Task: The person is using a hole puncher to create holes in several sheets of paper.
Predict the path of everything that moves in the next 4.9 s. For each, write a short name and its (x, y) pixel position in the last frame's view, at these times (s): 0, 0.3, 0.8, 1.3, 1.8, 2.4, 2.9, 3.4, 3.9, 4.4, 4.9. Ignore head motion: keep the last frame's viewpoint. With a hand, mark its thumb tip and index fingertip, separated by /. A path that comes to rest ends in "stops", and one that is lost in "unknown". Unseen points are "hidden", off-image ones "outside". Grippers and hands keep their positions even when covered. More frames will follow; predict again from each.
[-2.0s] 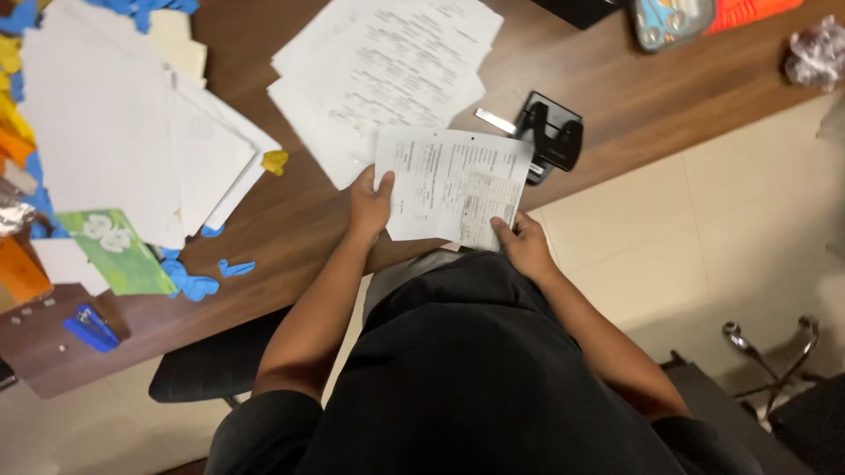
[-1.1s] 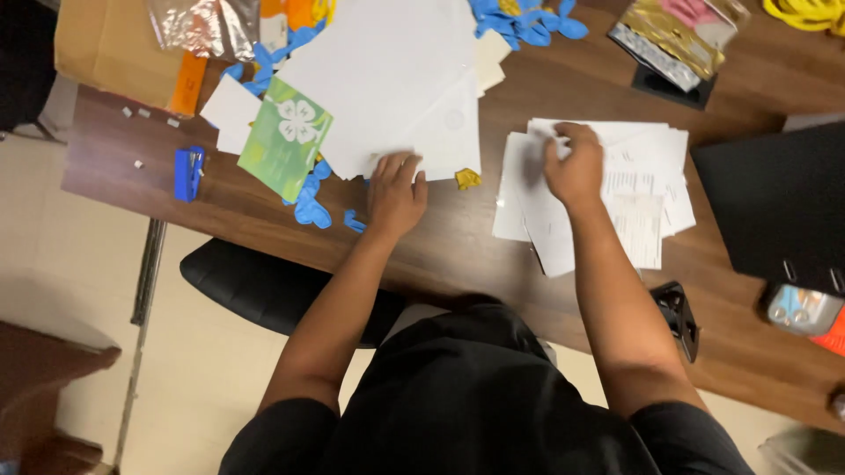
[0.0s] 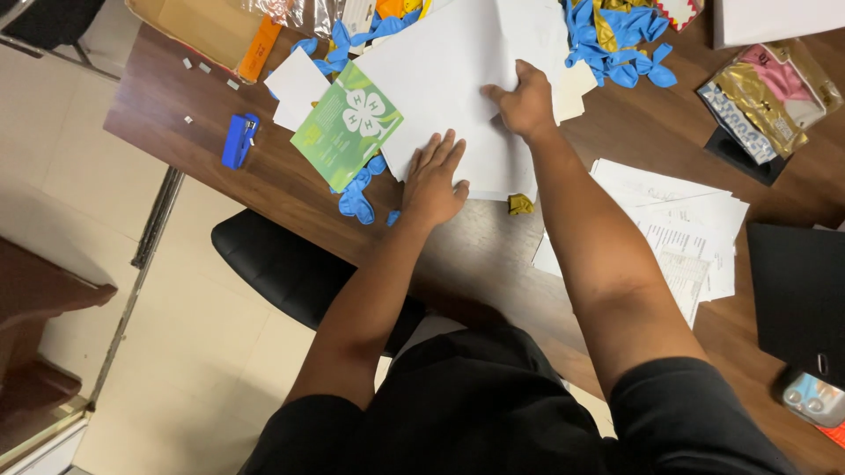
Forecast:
white printed form sheets: (449, 82) (498, 77) (528, 277) (626, 392) (637, 432) (625, 409) (612, 365) (626, 418) outside (655, 442) (605, 375)
left hand: (464, 184)/(460, 140) (466, 185)/(455, 135) (497, 269)/(508, 245) (569, 326)/(563, 311) (604, 366)/(602, 351) (593, 351)/(588, 339) (546, 336)/(550, 310) (593, 364)/(592, 330) (626, 403)/(629, 360) (577, 372)/(583, 349) (528, 328)/(520, 323)
right hand: (485, 93)/(501, 89) (532, 155)/(526, 124) (586, 304)/(599, 288) (637, 396)/(632, 385) (628, 449)/(621, 434) (620, 423)/(617, 409) (608, 387)/(597, 365) (686, 391)/(695, 372) (743, 412)/(723, 391) (705, 388)/(700, 377) (635, 383)/(639, 374)

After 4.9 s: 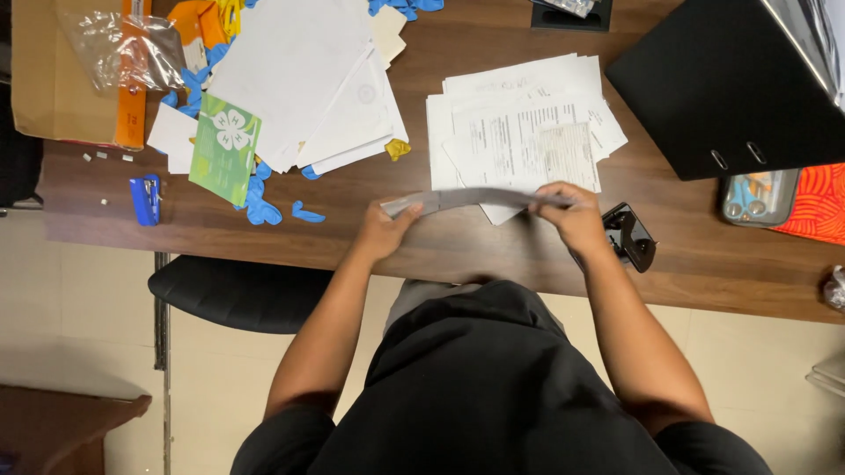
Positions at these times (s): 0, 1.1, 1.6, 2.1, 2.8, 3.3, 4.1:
white printed form sheets: (475, 198) (513, 159) (538, 235) (545, 219) (563, 242) (575, 249) (581, 248)
left hand: (420, 207)/(419, 210) (457, 202)/(460, 194) (501, 191)/(514, 197) (518, 200)/(514, 202) (530, 180)/(526, 186) (578, 178)/(572, 187) (578, 181)/(571, 185)
right hand: (535, 207)/(534, 197) (544, 210)/(534, 209) (591, 245)/(579, 235) (595, 250)/(589, 244) (621, 256)/(619, 256) (630, 254)/(627, 262) (647, 252)/(648, 254)

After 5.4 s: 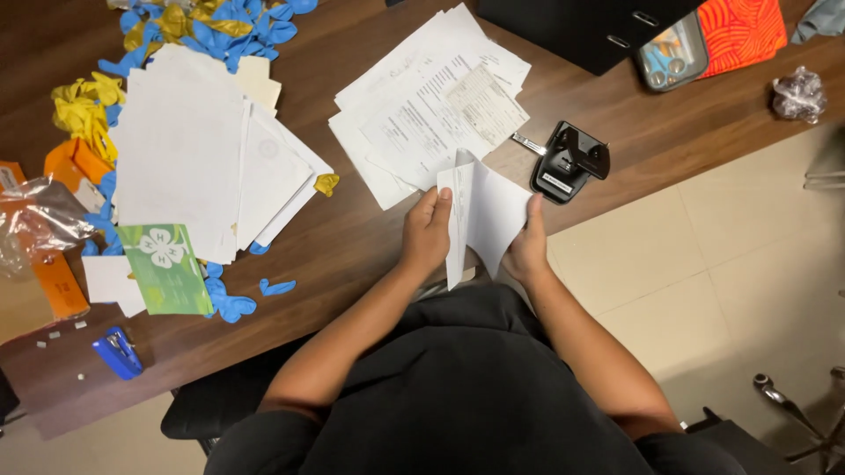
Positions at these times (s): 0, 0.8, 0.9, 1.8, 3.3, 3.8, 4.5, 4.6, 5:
white printed form sheets: (481, 215) (436, 225) (457, 212) (455, 217) (460, 229) (467, 233) (468, 232) (461, 225) (430, 191)
left hand: (448, 191)/(464, 200) (384, 166)/(405, 166) (374, 165)/(393, 164) (427, 182)/(444, 201) (429, 180)/(431, 201) (437, 184)/(433, 205) (432, 177)/(438, 203) (424, 171)/(433, 196) (386, 142)/(396, 166)
right hand: (539, 195)/(488, 189) (516, 178)/(473, 181) (520, 177)/(474, 180) (466, 180)/(469, 169) (504, 163)/(490, 166) (529, 153)/(516, 189) (526, 160)/(504, 186) (516, 164)/(496, 190) (470, 211)/(456, 221)

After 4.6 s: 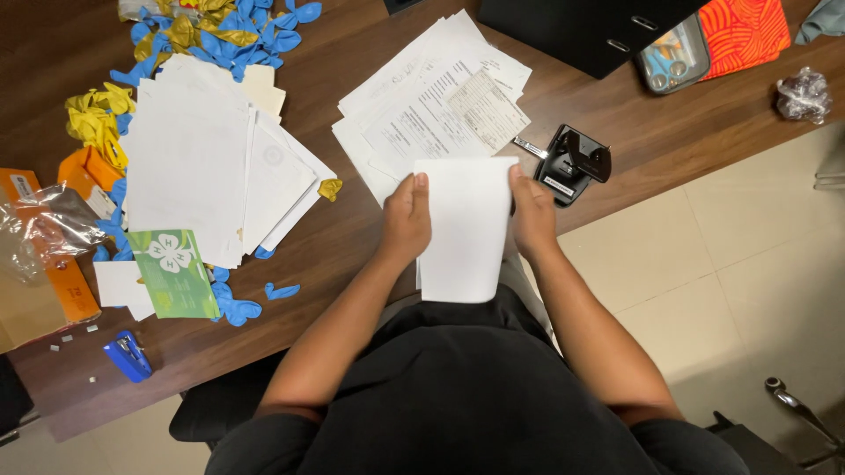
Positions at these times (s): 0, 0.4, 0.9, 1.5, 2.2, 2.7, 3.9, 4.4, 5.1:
white printed form sheets: (463, 230) (432, 196) (431, 195) (424, 199) (453, 234) (491, 259) (529, 220) (538, 213) (535, 216)
left hand: (426, 177)/(435, 201) (389, 148)/(399, 171) (385, 144)/(399, 162) (381, 145)/(397, 160) (431, 186)/(427, 207) (460, 221)/(463, 213) (492, 164)/(487, 174) (500, 153)/(500, 160) (519, 154)/(516, 158)
right hand: (518, 170)/(498, 195) (472, 216)/(459, 226) (466, 239)/(479, 274) (479, 263)/(468, 269) (496, 206)/(503, 193) (565, 200)/(559, 199) (594, 221)/(583, 233) (595, 214)/(587, 228) (574, 200)/(575, 202)

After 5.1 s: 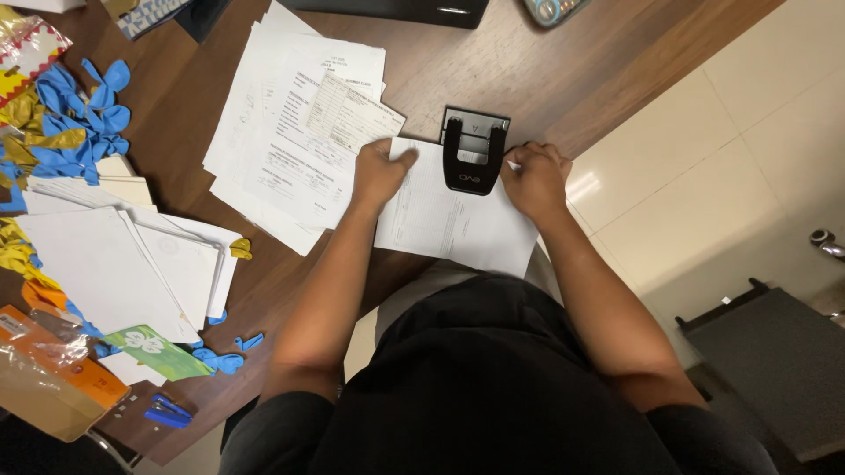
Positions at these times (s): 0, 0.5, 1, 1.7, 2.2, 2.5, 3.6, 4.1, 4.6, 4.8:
white printed form sheets: (459, 208) (469, 209) (464, 207) (462, 206) (464, 208) (461, 207) (448, 227) (415, 268) (432, 225) (443, 216)
black hole puncher: (473, 150) (473, 150) (473, 150) (473, 150) (477, 155) (473, 155) (454, 158) stops
left hand: (414, 151)/(415, 151) (434, 140)/(416, 164) (427, 131)/(420, 140) (424, 133)/(424, 136) (424, 132)/(420, 129) (421, 137)/(419, 136) (406, 178)/(401, 176) (377, 242)/(377, 241) (383, 179)/(380, 179) (391, 156)/(386, 155)
right hand: (502, 167)/(505, 166) (507, 154)/(511, 154) (506, 148)/(510, 151) (513, 146)/(516, 142) (473, 152)/(489, 121) (476, 156)/(486, 123) (505, 192)/(515, 183) (438, 239)/(441, 225) (478, 185)/(488, 181) (491, 167)/(496, 167)

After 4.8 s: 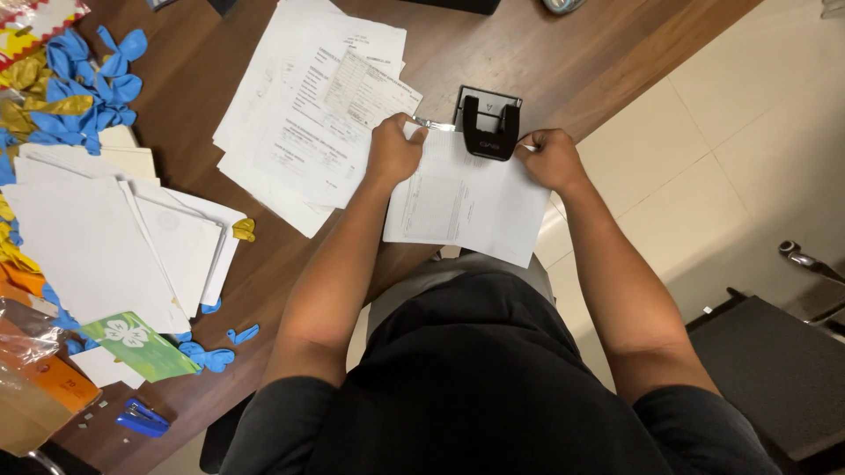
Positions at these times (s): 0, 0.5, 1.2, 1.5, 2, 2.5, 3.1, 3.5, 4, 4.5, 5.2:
white printed form sheets: (469, 195) (470, 188) (471, 183) (478, 177) (481, 177) (483, 176) (485, 180) (485, 177) (480, 212) (438, 230) (356, 170)
left hand: (424, 130)/(418, 131) (427, 114)/(421, 118) (431, 114)/(427, 120) (429, 114)/(426, 118) (432, 116)/(426, 121) (432, 114)/(428, 118) (433, 112)/(429, 114) (434, 114)/(428, 117) (430, 154)/(428, 154) (370, 192)/(370, 195) (329, 227)/(329, 210)
right hand: (518, 150)/(521, 151) (522, 146)/(522, 147) (525, 137)/(524, 144) (440, 180)/(466, 190) (429, 175)/(459, 185) (429, 176)/(461, 186) (440, 181)/(471, 189) (436, 188)/(462, 194) (582, 177)/(587, 172) (494, 231)/(495, 223) (418, 161)/(424, 154)

